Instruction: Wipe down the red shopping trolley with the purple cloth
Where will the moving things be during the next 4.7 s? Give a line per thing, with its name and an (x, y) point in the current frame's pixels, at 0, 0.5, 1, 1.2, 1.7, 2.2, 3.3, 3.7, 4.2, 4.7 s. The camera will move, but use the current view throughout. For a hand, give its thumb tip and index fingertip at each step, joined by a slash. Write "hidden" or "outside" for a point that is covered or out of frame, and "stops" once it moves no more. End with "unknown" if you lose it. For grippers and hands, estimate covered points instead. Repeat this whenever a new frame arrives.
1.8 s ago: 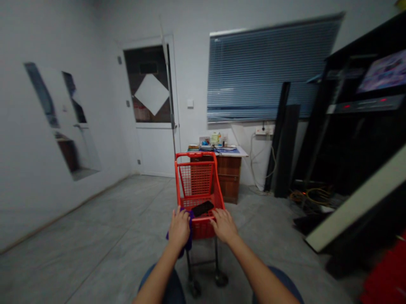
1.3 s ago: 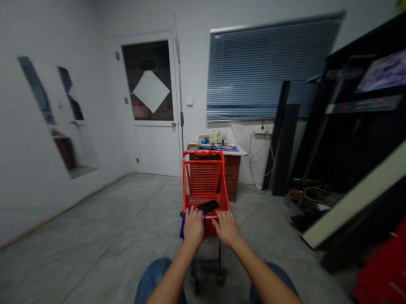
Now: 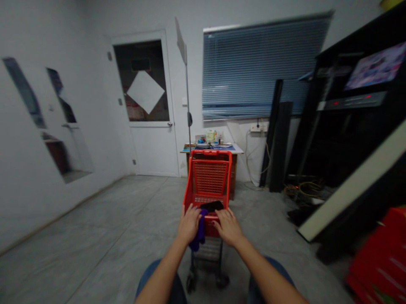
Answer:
red shopping trolley: (209, 193) (212, 193) (211, 192) (212, 194) (213, 193) (216, 193) (225, 194) (231, 197) (235, 197) (235, 198)
purple cloth: (199, 231) (200, 233) (203, 234) (198, 235) (205, 235) (206, 235) (192, 230) (199, 227) (208, 220) (197, 216)
left hand: (199, 215)/(202, 210) (199, 217)/(202, 212) (203, 217)/(205, 213) (199, 213)/(200, 210) (204, 218)/(205, 212) (206, 218)/(207, 213) (193, 210)/(196, 209) (199, 211)/(201, 205) (209, 207)/(210, 200) (213, 205)/(213, 197)
right hand: (213, 219)/(214, 211) (208, 227)/(211, 213) (212, 215)/(213, 204) (215, 216)/(215, 205) (217, 217)/(217, 206) (217, 212)/(218, 206) (214, 205)/(215, 198) (214, 208)/(216, 199) (216, 208)/(218, 198) (226, 204)/(231, 195)

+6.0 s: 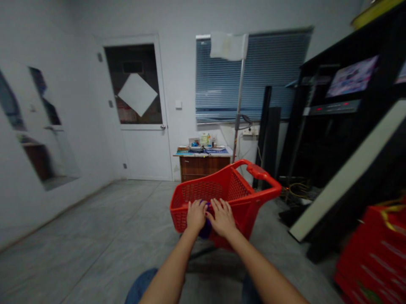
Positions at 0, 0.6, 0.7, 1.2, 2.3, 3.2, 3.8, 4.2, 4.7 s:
red shopping trolley: (222, 203) (219, 205) (217, 205) (217, 205) (207, 206) (203, 204) (199, 201) (194, 201) (195, 199)
purple cloth: (206, 225) (208, 222) (210, 223) (210, 223) (214, 216) (212, 213) (206, 211) (209, 216) (213, 211)
left hand: (205, 206)/(207, 202) (209, 204)/(210, 202) (209, 204)/(211, 202) (209, 204)/(210, 201) (212, 200)/(215, 195) (211, 201)/(213, 191) (203, 194)/(206, 189) (210, 193)/(215, 189) (213, 195)/(216, 188)
right hand: (208, 211)/(212, 199) (215, 211)/(219, 197) (217, 210)/(220, 198) (217, 210)/(220, 198) (228, 204)/(235, 190) (233, 199)/(238, 187) (230, 197)/(234, 182) (220, 202)/(224, 186) (223, 196)/(223, 183)

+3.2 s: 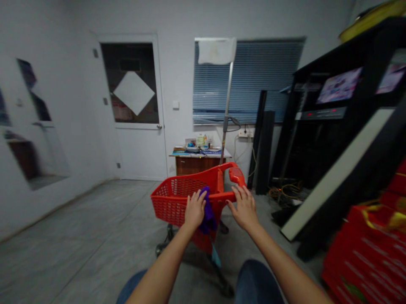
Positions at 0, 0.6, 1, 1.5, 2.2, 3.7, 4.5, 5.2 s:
red shopping trolley: (198, 204) (195, 201) (190, 201) (191, 199) (194, 196) (203, 197) stops
purple cloth: (207, 213) (201, 211) (203, 215) (208, 211) (196, 209) (182, 194) (187, 199) (190, 204)
left hand: (206, 201)/(208, 191) (199, 195)/(201, 189) (205, 193)/(210, 189) (208, 195)/(211, 188) (192, 195)/(196, 188) (196, 190)/(196, 181) (191, 189)/(192, 182) (194, 186)/(194, 179)
right hand: (228, 199)/(232, 187) (224, 197)/(229, 183) (215, 202)/(219, 186) (218, 196)/(218, 183) (217, 183)/(217, 175) (204, 194)/(207, 182) (216, 193)/(220, 180) (223, 192)/(229, 181)

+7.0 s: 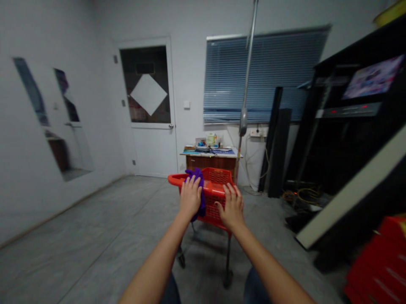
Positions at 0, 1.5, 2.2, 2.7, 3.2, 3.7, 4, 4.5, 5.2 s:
purple cloth: (197, 190) (192, 198) (187, 202) (191, 208) (185, 195) (178, 192) (175, 192) (186, 188) (200, 198)
left hand: (201, 188)/(201, 178) (192, 186)/(195, 178) (187, 187)/(191, 180) (189, 188)/(192, 181) (186, 194)/(187, 183) (185, 205)/(184, 190) (183, 204)/(181, 190) (195, 201)/(196, 188) (209, 205)/(208, 194)

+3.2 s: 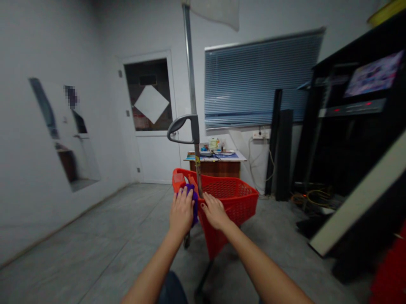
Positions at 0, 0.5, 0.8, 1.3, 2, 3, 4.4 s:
red shopping trolley: (217, 205) (217, 206) (216, 207) (217, 209) (217, 208) (214, 214) (213, 210)
purple cloth: (192, 201) (185, 198) (182, 198) (192, 194) (206, 204) (192, 212) (209, 223)
left hand: (192, 200)/(193, 189) (192, 212)/(190, 196) (189, 211)/(187, 196) (202, 207)/(202, 194) (215, 211)/(214, 199) (196, 205)/(196, 198) (212, 210)/(212, 204)
right hand: (202, 203)/(202, 193) (199, 203)/(196, 196) (203, 206)/(202, 197) (204, 205)/(205, 198) (217, 211)/(217, 202) (211, 219)/(213, 207) (215, 220)/(216, 207)

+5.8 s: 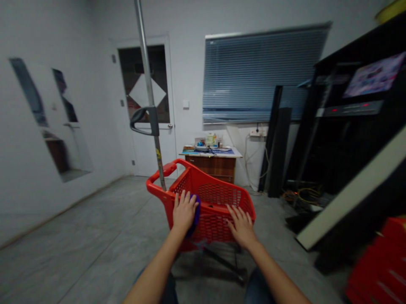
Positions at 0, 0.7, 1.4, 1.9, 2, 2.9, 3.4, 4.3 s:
red shopping trolley: (204, 207) (204, 205) (201, 202) (201, 200) (199, 201) (199, 199) stops
purple cloth: (193, 214) (198, 214) (208, 221) (203, 222) (214, 231) (193, 226) (195, 227) (192, 238)
left hand: (199, 202)/(197, 196) (202, 204)/(201, 199) (212, 207)/(211, 203) (208, 207)/(209, 204) (219, 215)/(219, 211) (199, 206)/(201, 204) (199, 209)/(201, 205) (198, 215)/(200, 214)
right hand: (226, 219)/(227, 206) (222, 221)/(225, 206) (222, 226)/(226, 211) (224, 231)/(227, 213) (221, 232)/(224, 214) (222, 227)/(223, 213) (219, 228)/(219, 215) (211, 227)/(215, 212)

